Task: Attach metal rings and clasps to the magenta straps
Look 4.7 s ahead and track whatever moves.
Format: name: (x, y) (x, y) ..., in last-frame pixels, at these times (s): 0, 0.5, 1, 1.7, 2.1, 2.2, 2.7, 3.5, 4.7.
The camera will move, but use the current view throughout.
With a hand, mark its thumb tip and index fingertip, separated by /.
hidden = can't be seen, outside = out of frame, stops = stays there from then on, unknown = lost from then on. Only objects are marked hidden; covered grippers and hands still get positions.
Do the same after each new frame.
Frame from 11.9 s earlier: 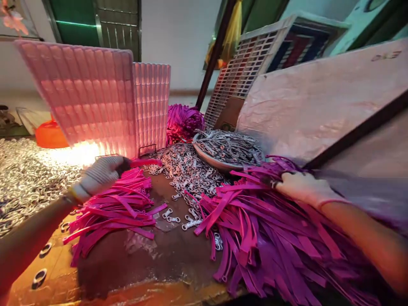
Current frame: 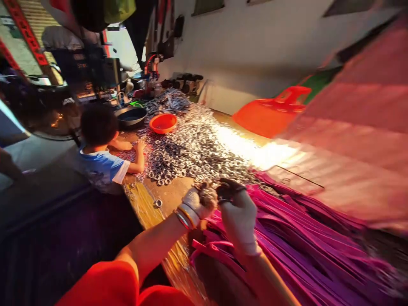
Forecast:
single magenta strap: hidden hidden hidden hidden hidden hidden (233, 254) (215, 252) outside
handful of metal clasps: (222, 192) (241, 205) (262, 220) outside outside outside outside (234, 303) outside
left hand: (208, 184)/(206, 186) (206, 176)/(214, 179) (225, 188)/(224, 189) outside (216, 264)/(222, 270) (204, 239)/(209, 244) (221, 228)/(218, 235) (207, 240)/(210, 240) outside
right hand: (221, 190)/(219, 182) (240, 204)/(238, 195) (261, 218)/(255, 210) outside outside outside outside/(279, 300) (237, 304)/outside outside/(268, 305)

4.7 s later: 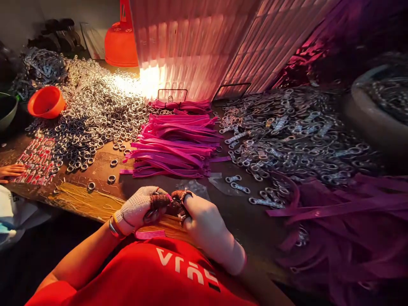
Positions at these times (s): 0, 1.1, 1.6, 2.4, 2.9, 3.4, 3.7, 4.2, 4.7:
single magenta strap: (159, 218) (178, 217) (169, 215) (170, 208) (176, 215) (163, 211) stops
handful of metal clasps: (178, 208) (188, 221) (206, 225) (195, 207) (186, 207) (168, 202) (183, 195) (182, 209) (187, 209)
left hand: (170, 198)/(168, 203) (185, 216)/(181, 223) (139, 198)/(143, 205) (162, 199)/(167, 199) (161, 207)/(166, 205) (159, 203)/(163, 202) (162, 193)/(166, 201) (177, 203)/(172, 211) (184, 204)/(179, 210)
right hand: (185, 210)/(171, 199) (194, 223)/(190, 219) (209, 229)/(206, 223) (202, 207)/(192, 201) (184, 208)/(177, 204) (167, 203)/(159, 193) (174, 190)/(179, 184) (177, 202)/(169, 192) (192, 211)/(190, 212)

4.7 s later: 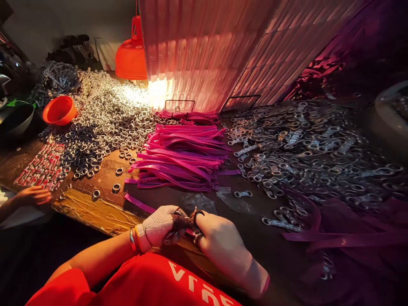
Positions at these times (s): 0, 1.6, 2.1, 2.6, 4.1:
single magenta strap: hidden hidden hidden (169, 180) (190, 186)
left hand: (191, 221)/(186, 227) (188, 209)/(193, 198) (187, 200)/(192, 173) (192, 201)/(196, 196) (203, 225)/(198, 234)

